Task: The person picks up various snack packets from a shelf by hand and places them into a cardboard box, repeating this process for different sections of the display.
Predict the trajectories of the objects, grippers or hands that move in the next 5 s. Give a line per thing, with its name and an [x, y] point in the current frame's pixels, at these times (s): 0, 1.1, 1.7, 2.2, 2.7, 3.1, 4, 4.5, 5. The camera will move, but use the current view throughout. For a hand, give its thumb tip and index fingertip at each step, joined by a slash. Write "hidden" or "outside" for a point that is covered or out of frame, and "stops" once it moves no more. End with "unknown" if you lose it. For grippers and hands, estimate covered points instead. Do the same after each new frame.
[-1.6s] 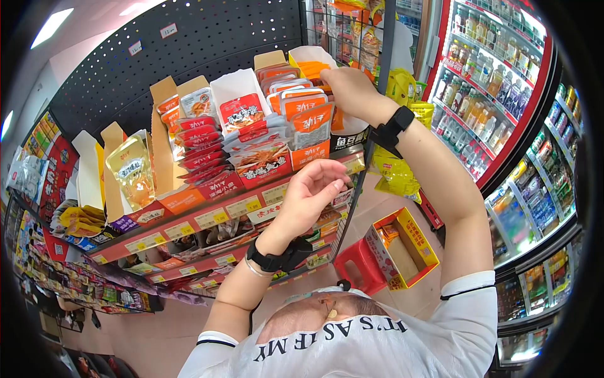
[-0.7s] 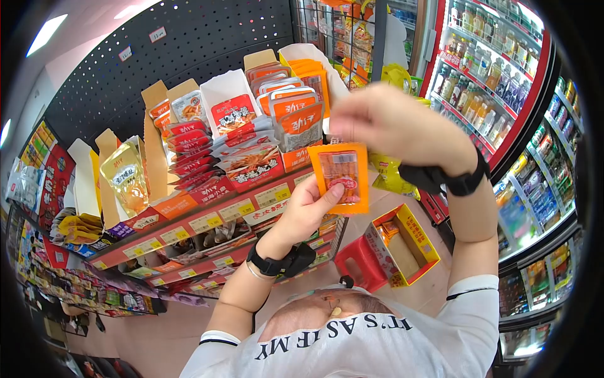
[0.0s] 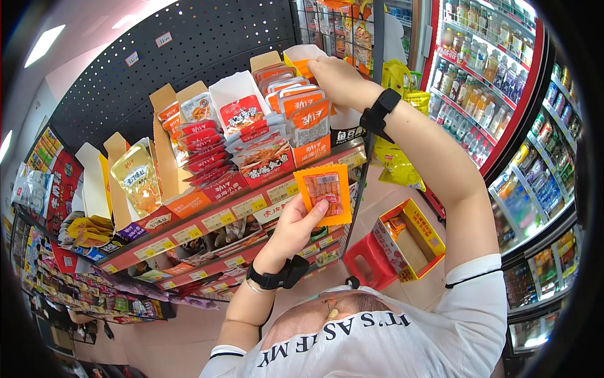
orange snack packet: [324, 195] [364, 233] [370, 257] [414, 248] [412, 235] [397, 227] [413, 215] hidden hidden
orange snack packet: [306, 69] [386, 208] [391, 235] [424, 233] [412, 230] [397, 225] hidden hidden hidden
left hand: [324, 202]/[333, 190] [359, 240]/[368, 228] [373, 257]/[377, 255] [417, 249]/[416, 251] [411, 239]/[408, 243] [389, 223]/[387, 224] [404, 227]/[404, 227] [404, 202]/[402, 196] [338, 177]/[341, 164]
right hand: [319, 77]/[317, 74] [396, 206]/[396, 196] [396, 235]/[387, 241] [417, 250]/[410, 250] [412, 237]/[406, 239] [399, 225]/[394, 227] [421, 240]/[420, 239] [420, 242]/[414, 234] [338, 82]/[322, 65]

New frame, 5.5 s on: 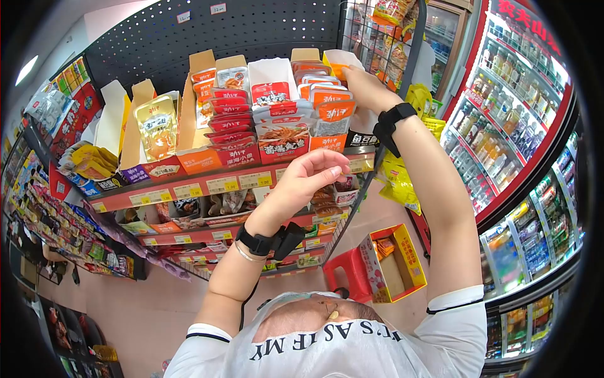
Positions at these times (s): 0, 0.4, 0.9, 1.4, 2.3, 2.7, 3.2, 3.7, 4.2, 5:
bunch of orange snack packets: [340, 73] [347, 77] [394, 143] [350, 184] [348, 199] [372, 248] [389, 268] [393, 261] [374, 249] [383, 247]
orange snack packet: hidden hidden [348, 80] [348, 80] [378, 76] [411, 231] [391, 276] [395, 262] [375, 250] hidden
left hand: [338, 170]/[346, 164] [348, 164]/[355, 155] [370, 165]/[371, 142] [348, 187]/[358, 184] [346, 198]/[355, 194] [367, 250]/[371, 250] [390, 268]/[388, 271] [397, 261]/[391, 262] [360, 266]/[358, 267] [368, 241]/[368, 238]
right hand: [346, 86]/[344, 77] [357, 91]/[355, 86] [412, 129]/[417, 119] [356, 67]/[349, 63] [386, 70]/[387, 56] [418, 227]/[420, 219] [407, 257]/[395, 262] [397, 259]/[392, 258] [378, 247]/[380, 249] [388, 260]/[388, 260]

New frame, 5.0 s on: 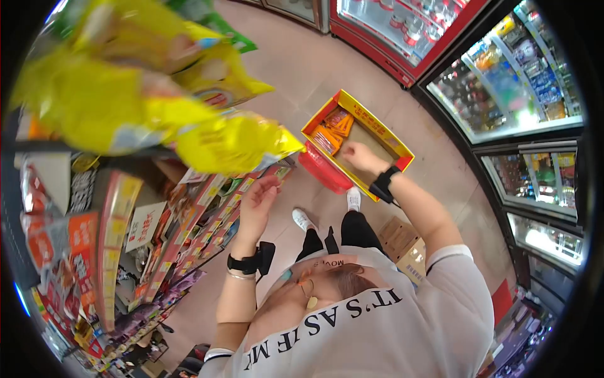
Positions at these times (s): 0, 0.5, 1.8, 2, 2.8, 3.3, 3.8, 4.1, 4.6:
bunch of orange snack packets: [52, 110] [52, 110] [32, 128] [33, 123] hidden [115, 313] [128, 293] stops
left hand: [274, 188]/[276, 178] [159, 253]/[173, 240] [118, 304]/[119, 295] [117, 305]/[119, 295] [109, 315]/[81, 248] [123, 336]/[122, 302] [133, 306]/[126, 278] [132, 306]/[125, 280] [135, 303]/[129, 274]
right hand: [342, 155]/[344, 153] [199, 333]/[173, 305] [33, 133]/[29, 128] [34, 123]/[33, 116] unknown

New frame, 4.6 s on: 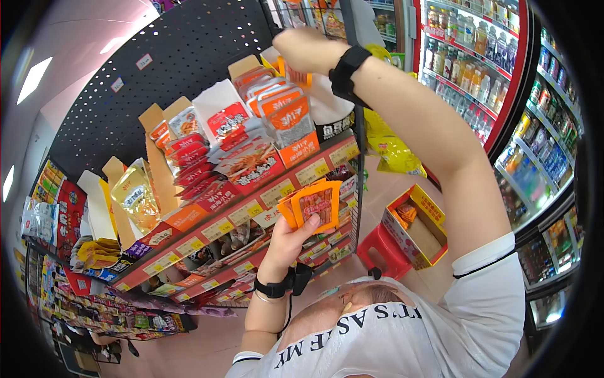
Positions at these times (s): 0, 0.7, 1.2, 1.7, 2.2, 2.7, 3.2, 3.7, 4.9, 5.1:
bunch of orange snack packets: [313, 207] [422, 216] [428, 225] [418, 216] [402, 213] [405, 214] hidden hidden hidden hidden
orange snack packet: [296, 72] [430, 187] [424, 216] [414, 214] [401, 213] hidden hidden hidden hidden hidden
bunch of orange snack packets: hidden [287, 76] [287, 76] [287, 76] [287, 76] [287, 76] [287, 76] [287, 76] [409, 132] [433, 147]
left hand: [315, 216]/[319, 197] [416, 222]/[415, 206] [424, 230]/[421, 232] [418, 224]/[409, 222] [392, 244]/[389, 242] [379, 239]/[376, 236] [354, 237]/[352, 234] [329, 236]/[329, 230] [330, 237]/[335, 231] [342, 229]/[352, 226]
right hand: [292, 56]/[288, 54] [430, 189]/[424, 189] [432, 224]/[423, 226] [415, 214]/[412, 214] [403, 210]/[402, 212] [418, 225]/[417, 226] [412, 212]/[407, 207] [287, 52]/[282, 53] [351, 57]/[356, 43] [449, 151]/[447, 133]

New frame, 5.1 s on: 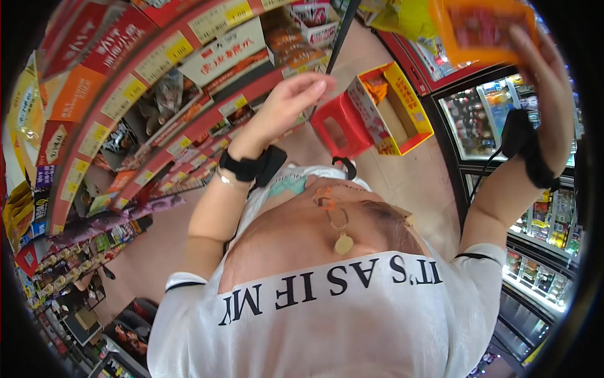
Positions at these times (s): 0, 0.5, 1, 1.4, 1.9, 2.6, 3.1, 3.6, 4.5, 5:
bunch of orange snack packets: [485, 28] [405, 128] [425, 123] [413, 120] [394, 95] [380, 85] [380, 85] [380, 85] hidden hidden
left hand: [323, 85]/[334, 85] [402, 112]/[403, 128] [419, 116]/[418, 124] [408, 112]/[407, 121] [384, 102]/[381, 106] [350, 87]/[350, 91] [390, 84]/[389, 85] [375, 113]/[374, 110] [245, 126]/[254, 102] [256, 15]/outside
right hand: [514, 47]/[508, 27] [415, 122]/[411, 118] [433, 119]/[428, 120] [413, 122]/[407, 122] [392, 94]/[388, 93] [377, 92]/[375, 94] [420, 123]/[417, 124] [418, 122]/[413, 120] [399, 26]/outside unknown

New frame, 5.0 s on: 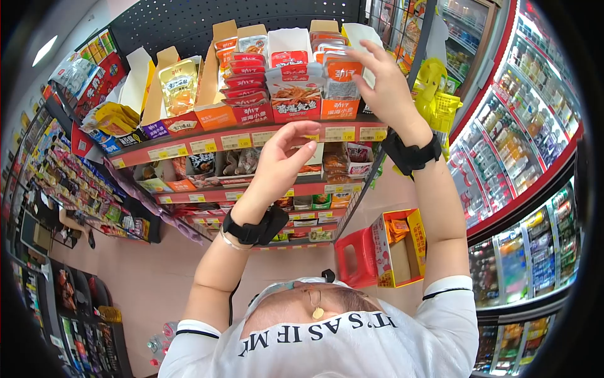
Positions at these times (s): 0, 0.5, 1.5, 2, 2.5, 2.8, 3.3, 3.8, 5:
silver and orange snack pouches: [343, 77] [341, 76] [362, 75] [345, 118] [315, 130] [315, 130] [340, 152] [355, 186] [406, 249]
silver and orange snack pouch: hidden hidden hidden [345, 65] [344, 74] [345, 73] [350, 71] [367, 151] [420, 245]
left hand: [316, 145]/[318, 129] [346, 123]/[326, 87] [355, 117]/[330, 73] [358, 135]/[356, 117] [327, 138]/[328, 128] [327, 139]/[326, 130] [340, 162]/[345, 147] [355, 192]/[356, 151] [405, 249]/[399, 251]
right hand: [360, 76]/[354, 52] [358, 82]/[356, 59] [393, 65]/[392, 58] [366, 89]/[359, 78] [354, 77]/[355, 60] [357, 77]/[359, 62] [371, 63]/[375, 57] [389, 164]/[392, 157] [412, 244]/[409, 242]

